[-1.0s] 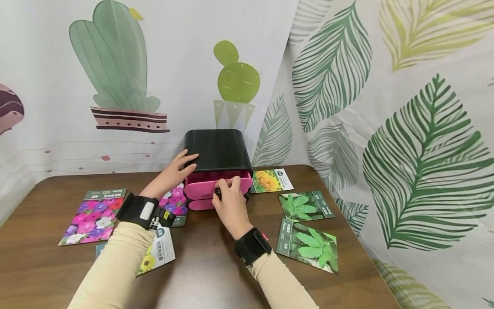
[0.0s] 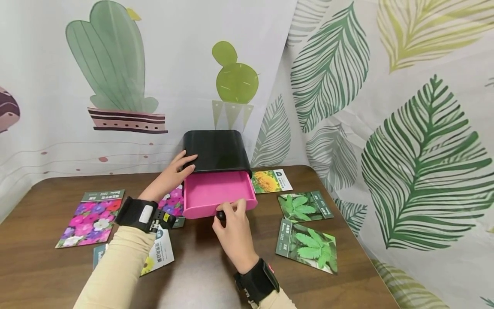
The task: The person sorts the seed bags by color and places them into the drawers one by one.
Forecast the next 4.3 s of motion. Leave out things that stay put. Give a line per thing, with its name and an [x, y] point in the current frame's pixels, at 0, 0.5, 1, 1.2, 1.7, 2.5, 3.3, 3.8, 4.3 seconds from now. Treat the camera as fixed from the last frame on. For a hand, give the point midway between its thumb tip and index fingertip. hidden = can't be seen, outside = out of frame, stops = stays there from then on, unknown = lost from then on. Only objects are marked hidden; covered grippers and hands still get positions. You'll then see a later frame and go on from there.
pink drawer with black knob: [219, 193] [220, 198] [221, 199] [221, 200] [220, 200] [220, 200] [220, 200] [220, 200] [218, 204]
yellow sunflower seed packet: [154, 252] [154, 252] [154, 252] [154, 252] [154, 252] [137, 256] [135, 268] [146, 262] [171, 240]
left hand: [192, 162] [192, 162] [192, 162] [192, 162] [172, 180] [135, 244] [137, 246] [142, 247] [158, 227]
right hand: [214, 215] [215, 224] [214, 228] stops

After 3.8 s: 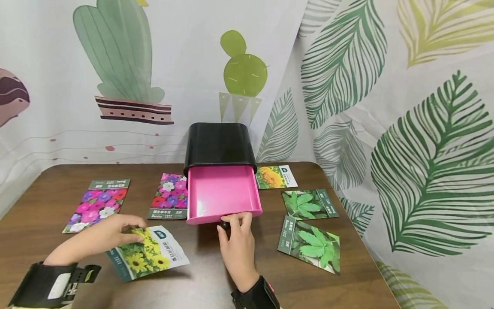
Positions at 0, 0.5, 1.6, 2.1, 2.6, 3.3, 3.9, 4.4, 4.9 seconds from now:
yellow sunflower seed packet: [147, 253] [173, 233] [216, 210] [219, 194] [218, 189] [222, 188] stops
left hand: [145, 237] [161, 218] [192, 206] [200, 197] [199, 189] [208, 198] [210, 201] [225, 225] [225, 225]
right hand: [217, 222] [220, 221] [233, 210] [230, 195] [230, 193] [223, 203] [226, 191] [272, 186] [293, 176]

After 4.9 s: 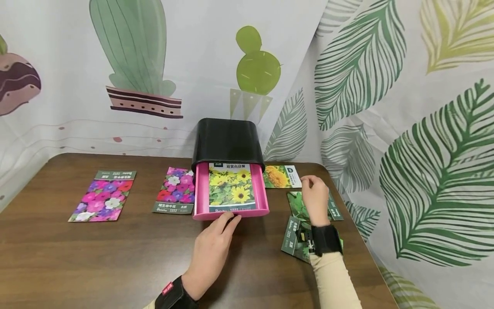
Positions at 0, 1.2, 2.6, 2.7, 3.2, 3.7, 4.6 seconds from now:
orange-yellow flower seed packet: [280, 177] [278, 177] [283, 167] [285, 167] [294, 168] [306, 178] [244, 211]
left hand: [232, 223] [231, 224] [231, 224] [231, 224] [231, 223] [233, 223] [221, 204]
right hand: [300, 177] [287, 177] [294, 171] [295, 171] [308, 171] [324, 176] [266, 185]

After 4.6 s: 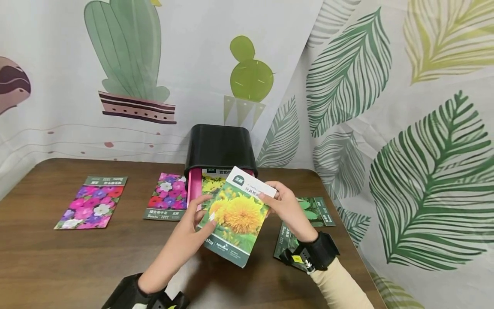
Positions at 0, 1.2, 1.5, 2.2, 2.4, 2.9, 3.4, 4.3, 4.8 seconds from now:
pink drawer with black knob: [196, 186] [196, 186] [196, 186] [196, 186] [196, 186] [196, 186] [196, 186] [223, 201] [221, 199]
orange-yellow flower seed packet: [236, 216] [226, 197] [225, 193] stops
left hand: [213, 209] [206, 199] [205, 194] [210, 198] [211, 200] [210, 193] [184, 163] [191, 163] [191, 163]
right hand: [258, 190] [234, 194] [231, 191] [223, 196] [223, 197] [225, 194] [224, 220] [217, 228] [215, 225]

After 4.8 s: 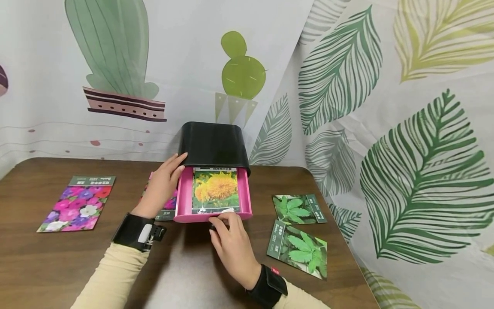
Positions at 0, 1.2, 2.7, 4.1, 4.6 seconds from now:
pink drawer with black knob: [213, 198] [214, 183] [213, 176] stops
pink drawer with black knob: hidden hidden [212, 190] [212, 198] [211, 201]
right hand: [207, 225] [208, 191] [209, 191] [203, 213] [204, 220]

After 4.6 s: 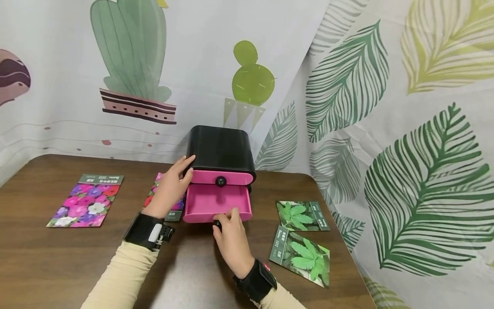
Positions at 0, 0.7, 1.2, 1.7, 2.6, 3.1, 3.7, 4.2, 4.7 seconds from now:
pink drawer with black knob: [218, 203] [217, 203] [219, 205] [223, 205] [221, 205] [221, 204] [224, 204] stops
pink and purple petunia seed packet: [86, 201] [86, 201] [86, 201] [92, 200] [94, 201] [111, 202] [138, 204] [178, 233] [197, 238]
left hand: [190, 162] [187, 162] [132, 181] [71, 205] [73, 208] unknown

